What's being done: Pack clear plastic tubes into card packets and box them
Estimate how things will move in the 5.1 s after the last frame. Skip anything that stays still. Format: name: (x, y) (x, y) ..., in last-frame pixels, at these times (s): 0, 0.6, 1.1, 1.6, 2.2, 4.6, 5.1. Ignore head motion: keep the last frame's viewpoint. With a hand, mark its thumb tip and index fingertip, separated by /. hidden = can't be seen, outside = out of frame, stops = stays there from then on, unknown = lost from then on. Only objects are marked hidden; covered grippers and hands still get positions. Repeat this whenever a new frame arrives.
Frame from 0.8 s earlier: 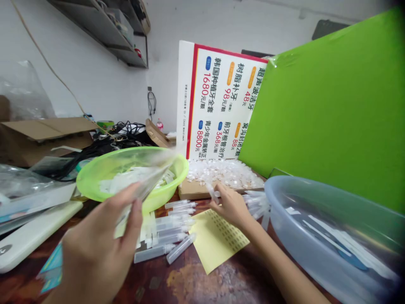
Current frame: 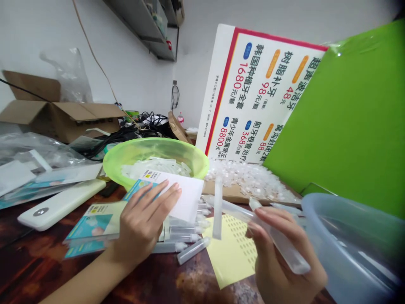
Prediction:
white and teal card packet: (168, 194) (173, 198) (179, 204) (172, 202) (168, 201) hidden hidden
clear plastic tubes: (266, 230) (246, 232) (252, 230) (191, 243) (183, 220) hidden hidden
left hand: (160, 206)/(181, 192) (166, 217)/(186, 201) (174, 221)/(193, 206) (169, 220)/(186, 202) (165, 208)/(180, 189) unknown
right hand: (247, 223)/(254, 215) (250, 241)/(242, 224) (255, 239)/(274, 229) (217, 277)/(194, 277) (204, 246)/(191, 223) (267, 221)/(259, 219) (300, 254)/(285, 243)

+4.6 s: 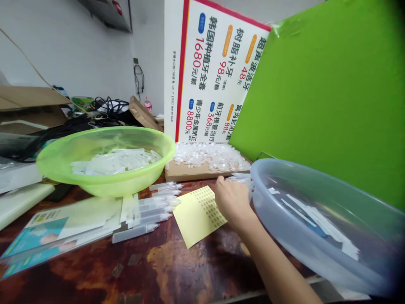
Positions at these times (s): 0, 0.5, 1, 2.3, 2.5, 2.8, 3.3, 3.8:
white and teal card packet: (63, 224) (63, 224) (63, 224) (110, 158) (127, 174) (126, 176) (118, 181) (89, 177)
clear plastic tubes: hidden hidden (243, 194) (167, 178) (167, 191) (157, 193) (173, 207) (144, 190)
right hand: (225, 188)/(220, 188) (246, 207)/(239, 202) (246, 205)/(241, 205) (173, 190)/(169, 176) (169, 205)/(164, 197) (162, 206)/(152, 198) (168, 210)/(160, 206) (158, 217)/(140, 201)

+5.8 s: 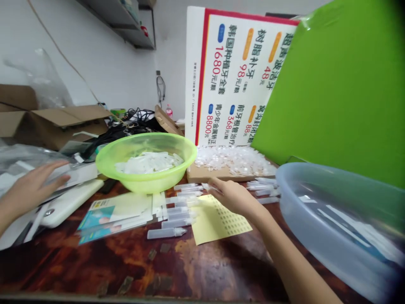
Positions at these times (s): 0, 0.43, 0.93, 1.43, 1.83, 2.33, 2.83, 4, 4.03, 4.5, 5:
white and teal card packet: (60, 177) (23, 187) stops
white and teal card packet: (117, 209) (117, 209) (103, 216) (82, 202) (152, 171) (151, 181) (149, 178) (163, 188) (163, 189) (143, 182) (137, 181)
clear plastic tubes: (166, 232) (166, 232) (160, 235) (183, 210) (214, 180) (203, 187) (208, 184) (193, 209) (192, 209) (169, 202) (159, 199)
left hand: (67, 177)/(64, 166) (124, 242)/(129, 216) (104, 235)/(117, 224) (88, 209)/(86, 179) (162, 183)/(174, 167) (161, 188)/(173, 168) (160, 187)/(171, 172) (169, 199)/(182, 179) (168, 199)/(181, 179) (150, 195)/(165, 174) (157, 198)/(168, 181)
right hand: (211, 189)/(210, 188) (182, 208)/(181, 210) (171, 237)/(158, 237) (173, 216)/(182, 207) (211, 176)/(221, 175) (204, 181)/(215, 183) (210, 180)/(219, 179) (183, 207)/(187, 195) (180, 211)/(185, 196) (194, 219)/(185, 217) (177, 230)/(157, 209)

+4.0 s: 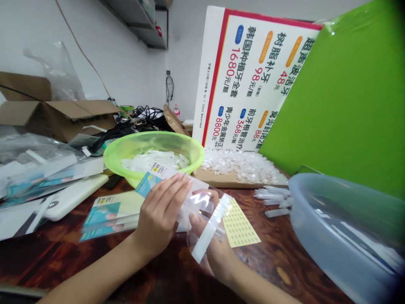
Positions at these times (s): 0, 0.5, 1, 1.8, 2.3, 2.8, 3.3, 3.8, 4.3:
white and teal card packet: (174, 191) (155, 182) (150, 181) (151, 192) (97, 181) (65, 174) (22, 186) stops
white and teal card packet: (115, 210) (115, 210) (115, 210) (115, 210) (115, 210) (115, 210) (115, 210) (115, 210) (133, 180)
clear plastic tubes: (202, 215) (179, 206) (167, 201) hidden hidden hidden hidden hidden hidden
clear plastic tubes: hidden hidden hidden hidden (185, 226) (185, 226) (175, 226) (179, 218) (190, 186)
left hand: (176, 202)/(191, 181) (158, 196)/(176, 174) (165, 199)/(178, 183) (176, 209)/(191, 194) unknown
right hand: (189, 217)/(194, 200) (205, 226)/(198, 224) (183, 237)/(165, 212) (179, 238)/(160, 222) (223, 237)/(206, 220) (272, 220)/(264, 222) (187, 233)/(178, 230) (186, 235)/(177, 235) (197, 184)/(207, 183)

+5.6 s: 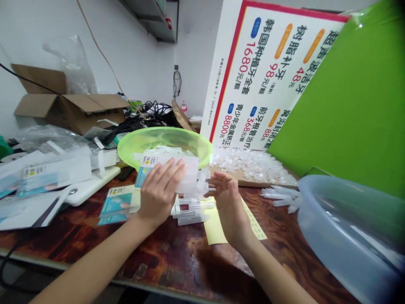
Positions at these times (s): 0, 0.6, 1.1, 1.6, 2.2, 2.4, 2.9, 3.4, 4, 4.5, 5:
white and teal card packet: (168, 173) (170, 182) (176, 185) (181, 182) (171, 179) (168, 179) (170, 177) (69, 125) (81, 159) (67, 159) (26, 158)
clear plastic tubes: (193, 182) (185, 189) hidden hidden hidden hidden hidden hidden hidden hidden hidden
left hand: (176, 182)/(188, 167) (181, 190)/(193, 175) (187, 194)/(200, 185) (173, 185)/(182, 170) (169, 182)/(180, 170) (165, 179)/(178, 167) (163, 177)/(174, 163) (82, 131)/(58, 115) (98, 159)/(91, 139) unknown
right hand: (230, 181)/(212, 177) (207, 214)/(181, 197) (201, 220)/(179, 207) (206, 203)/(189, 194) (208, 192)/(204, 176) (205, 191)/(205, 180) (203, 191)/(202, 195) (198, 210)/(194, 213) (202, 221)/(196, 215) (247, 204)/(244, 196) (261, 197)/(266, 196)

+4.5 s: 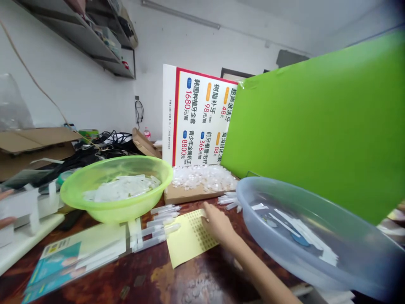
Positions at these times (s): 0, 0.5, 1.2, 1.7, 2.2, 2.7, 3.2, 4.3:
white and teal card packet: (79, 252) (79, 252) (79, 250) (105, 232) (153, 205) (159, 211) (162, 222) (174, 229)
clear plastic tubes: hidden (228, 198) (184, 220) (183, 231) (198, 245) (179, 232) (178, 235) hidden
right hand: (206, 215)/(204, 209) (218, 205)/(222, 204) (186, 215)/(189, 217) (180, 231)/(184, 226) (201, 244)/(205, 239) (181, 240)/(180, 231) (201, 228)/(191, 225) (201, 293)/(180, 261)

